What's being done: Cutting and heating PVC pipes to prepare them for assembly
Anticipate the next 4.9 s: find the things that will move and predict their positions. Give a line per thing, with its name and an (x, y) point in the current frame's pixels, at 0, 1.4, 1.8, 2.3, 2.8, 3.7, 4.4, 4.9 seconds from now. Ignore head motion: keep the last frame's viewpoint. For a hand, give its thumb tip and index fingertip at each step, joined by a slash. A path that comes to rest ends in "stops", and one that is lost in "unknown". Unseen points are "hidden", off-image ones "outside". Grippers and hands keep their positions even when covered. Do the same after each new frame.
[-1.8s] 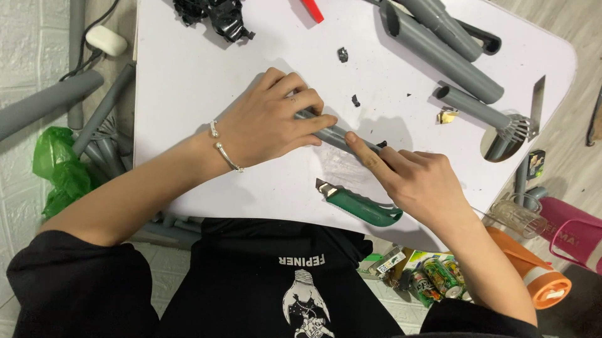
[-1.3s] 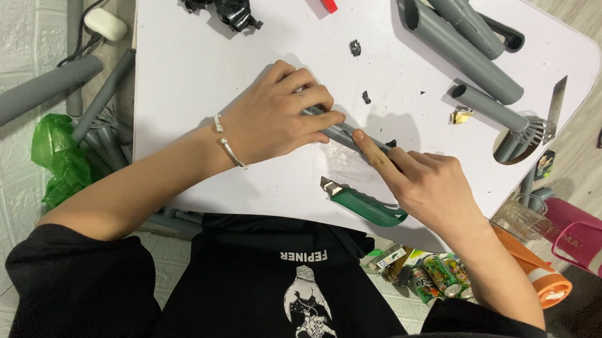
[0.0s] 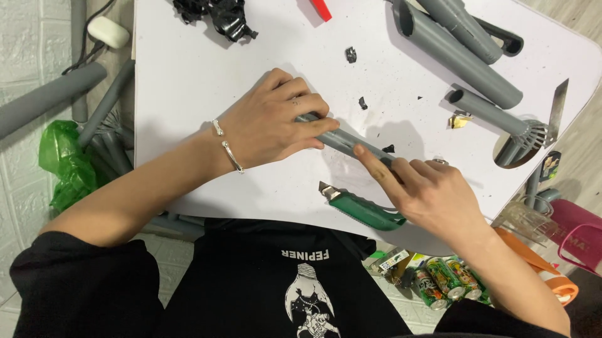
long metal hacksaw blade: (440, 193) (436, 193) (429, 193) (431, 197) (437, 204) (431, 209) (435, 215) (432, 210)
right hand: (415, 162)/(360, 149) (417, 164)/(357, 148) (403, 159)/(352, 148) (410, 166)/(351, 152) (417, 175)/(361, 160) (397, 174)/(351, 160) (417, 181)/(365, 160) (413, 180)/(359, 159)

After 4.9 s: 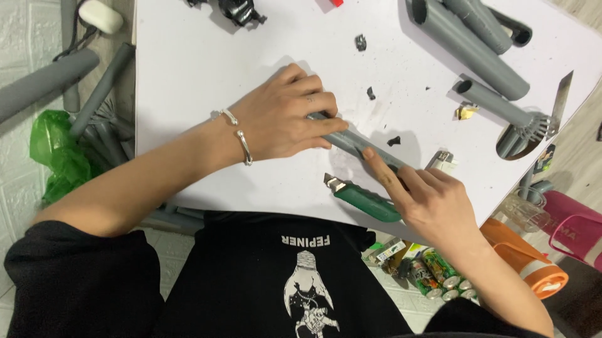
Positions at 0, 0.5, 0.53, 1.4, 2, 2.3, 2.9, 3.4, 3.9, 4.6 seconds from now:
gray PVC pipe with lengthwise slit: (352, 142) (351, 142) (350, 142) (349, 143) (347, 142) (347, 146) (364, 155) (379, 145) (367, 119) (365, 107)
long metal hacksaw blade: (440, 201) (434, 197) (434, 198) (451, 206) (444, 207) (440, 210) (436, 225) (447, 218) (425, 185) (418, 185)
left hand: (329, 145)/(343, 124) (330, 147)/(339, 127) (329, 147)/(340, 126) (332, 150)/(342, 128) (332, 148)/(341, 128) (330, 151)/(338, 130) (331, 162)/(344, 137) (350, 179)/(354, 125) (339, 156)/(336, 112) (345, 151)/(324, 114)
right hand: (421, 171)/(368, 150) (414, 166)/(361, 147) (413, 165)/(360, 147) (396, 179)/(372, 153) (402, 176)/(365, 149) (401, 182)/(361, 159) (381, 195)/(357, 176) (369, 184)/(392, 168) (364, 160)/(368, 139) (369, 159)/(372, 137)

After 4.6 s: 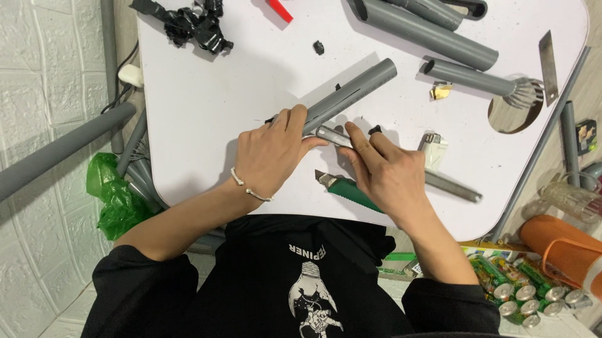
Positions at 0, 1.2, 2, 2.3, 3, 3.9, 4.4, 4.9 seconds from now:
gray PVC pipe with lengthwise slit: (335, 101) (335, 114) (338, 105) (337, 104) (326, 101) (341, 102) (344, 106) (337, 87)
long metal hacksaw blade: (397, 164) (418, 154) (406, 155) (405, 156) (400, 163) (417, 160) (433, 155) (429, 155)
left hand: (325, 145)/(299, 114) (323, 155)/(309, 113) (328, 148)/(306, 108) (329, 147)/(304, 107) (330, 147)/(292, 117) (323, 154)/(322, 112) (327, 151)/(314, 108) (329, 150)/(319, 118)

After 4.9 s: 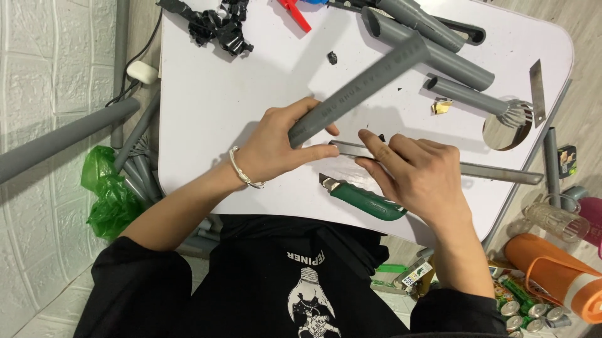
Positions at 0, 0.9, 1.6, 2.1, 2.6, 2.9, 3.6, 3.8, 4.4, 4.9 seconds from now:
gray PVC pipe with lengthwise slit: (350, 96) (361, 102) (360, 113) (357, 112) (351, 105) (347, 101) (354, 108) stops
long metal hacksaw blade: (433, 163) (424, 159) (435, 160) (425, 155) (415, 157) (412, 160) (426, 150) (437, 152) (433, 150) (431, 152)
left hand: (338, 154)/(330, 124) (332, 154)/(338, 105) (341, 157)/(338, 110) (340, 153)/(333, 109) (338, 147)/(327, 105) (338, 142)/(320, 100) (328, 147)/(331, 128) (339, 157)/(337, 117) (337, 151)/(336, 116) (334, 148)/(330, 109)
right hand: (363, 152)/(358, 135) (360, 146)/(355, 125) (360, 149)/(356, 132) (358, 148)/(359, 131) (356, 147)/(358, 131) (356, 144)/(358, 124) (373, 149)/(371, 127) (363, 145)/(369, 123) (356, 146)/(361, 125) (355, 145)/(369, 134)

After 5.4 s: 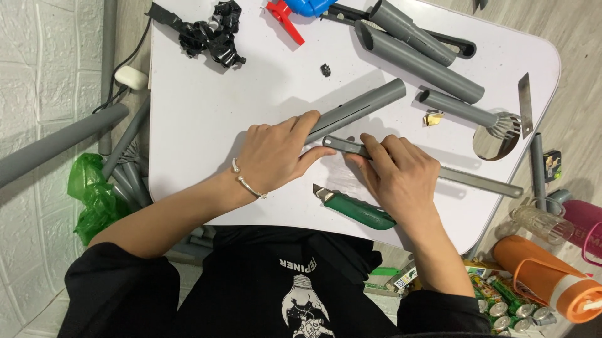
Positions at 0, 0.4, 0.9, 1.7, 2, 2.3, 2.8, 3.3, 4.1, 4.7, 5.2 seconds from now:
gray PVC pipe with lengthwise slit: (344, 114) (350, 121) (349, 123) (349, 116) (353, 102) (334, 72) (362, 114) (361, 117) (350, 118) (346, 111) (348, 106)
long metal hacksaw blade: (421, 167) (417, 162) (414, 162) (417, 162) (435, 164) (432, 168) (435, 164) (427, 161) stops
left hand: (331, 153)/(315, 117) (332, 162)/(324, 121) (331, 164)/(324, 123) (337, 157)/(316, 121) (332, 145)/(322, 141) (320, 122)/(301, 135) (323, 168)/(345, 114) (338, 160)/(343, 112) (330, 156)/(329, 113) (331, 149)/(324, 108) (335, 165)/(326, 111)
right hand: (351, 151)/(364, 138) (347, 156)/(357, 141) (342, 158)/(352, 143) (350, 149)/(361, 137) (357, 150)/(370, 134) (358, 157)/(371, 139) (359, 156)/(371, 134) (353, 153)/(361, 135) (349, 153)/(358, 137) (353, 148)/(361, 132) (353, 151)/(360, 132)

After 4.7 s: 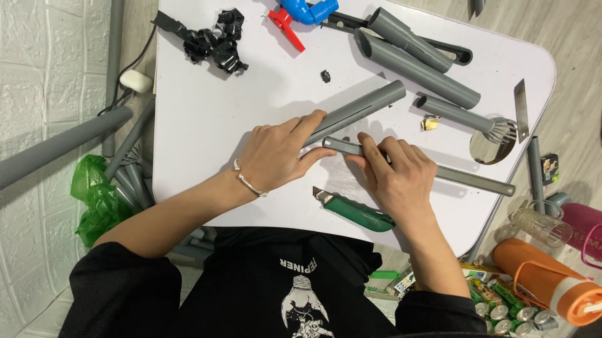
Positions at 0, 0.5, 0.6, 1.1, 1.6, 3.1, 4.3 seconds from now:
gray PVC pipe with lengthwise slit: (346, 115) (348, 110) (348, 114) (349, 121) (350, 123) (345, 105) (337, 151)
left hand: (332, 153)/(324, 113) (335, 168)/(326, 115) (336, 166)/(326, 115) (333, 161)/(325, 125) (330, 161)/(327, 116) (333, 159)/(315, 114) (321, 157)/(323, 139)
right hand: (353, 152)/(360, 136) (353, 155)/(360, 136) (349, 156)/(355, 138) (346, 157)/(351, 140) (346, 156)/(352, 141) (355, 151)/(363, 132) (367, 156)/(336, 146)

